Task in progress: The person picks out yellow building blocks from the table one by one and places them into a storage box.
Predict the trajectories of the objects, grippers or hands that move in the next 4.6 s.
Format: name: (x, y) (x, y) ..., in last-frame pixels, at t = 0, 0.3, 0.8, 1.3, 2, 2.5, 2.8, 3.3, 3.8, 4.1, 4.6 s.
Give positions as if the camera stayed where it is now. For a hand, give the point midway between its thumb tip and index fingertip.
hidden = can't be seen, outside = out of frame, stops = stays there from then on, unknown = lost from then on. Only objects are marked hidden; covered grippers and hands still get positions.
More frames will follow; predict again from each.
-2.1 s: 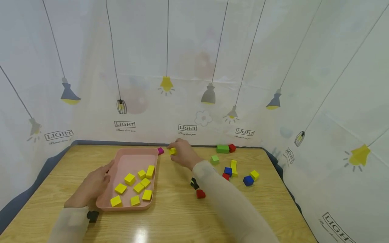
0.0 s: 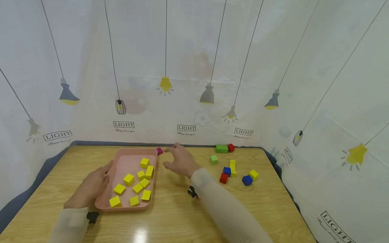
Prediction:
yellow arch block: (233, 168) (233, 168) (233, 168) (233, 168) (233, 168) (233, 168) (233, 165) (227, 163) (212, 163) (205, 163) (188, 164)
right hand: (166, 156) (178, 154) (204, 155) (223, 160) (228, 166) (228, 165) (228, 163) (223, 160) (210, 161) (202, 161) (187, 161)

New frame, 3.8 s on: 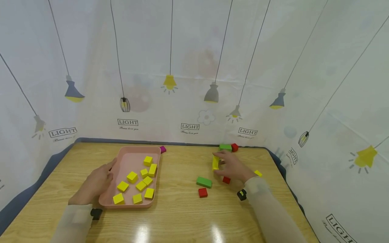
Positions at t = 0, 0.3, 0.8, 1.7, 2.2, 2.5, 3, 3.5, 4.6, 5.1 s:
yellow arch block: (215, 163) (208, 162) (192, 163) (148, 164) (126, 170) (124, 173) (119, 174) stops
right hand: (213, 161) (205, 160) (190, 160) (149, 162) (127, 167) (124, 168) (132, 166) (148, 164) (202, 163) (231, 164)

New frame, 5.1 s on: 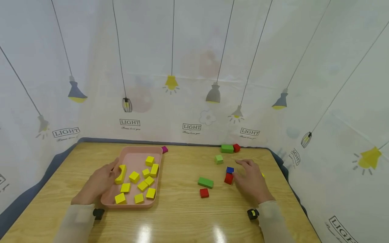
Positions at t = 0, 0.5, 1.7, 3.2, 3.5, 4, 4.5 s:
yellow cube block: (263, 175) (263, 175) (259, 174) (253, 168) (244, 166) (225, 165) (202, 163)
right hand: (233, 164) (251, 168) (253, 170) (248, 164) (240, 162) (223, 159) (200, 160)

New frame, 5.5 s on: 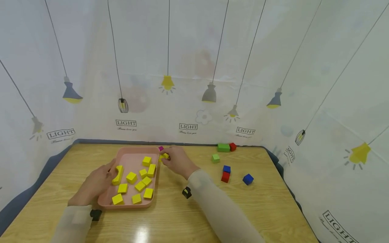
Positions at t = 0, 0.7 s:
yellow cube block: (165, 157) (144, 159)
right hand: (163, 155) (142, 160)

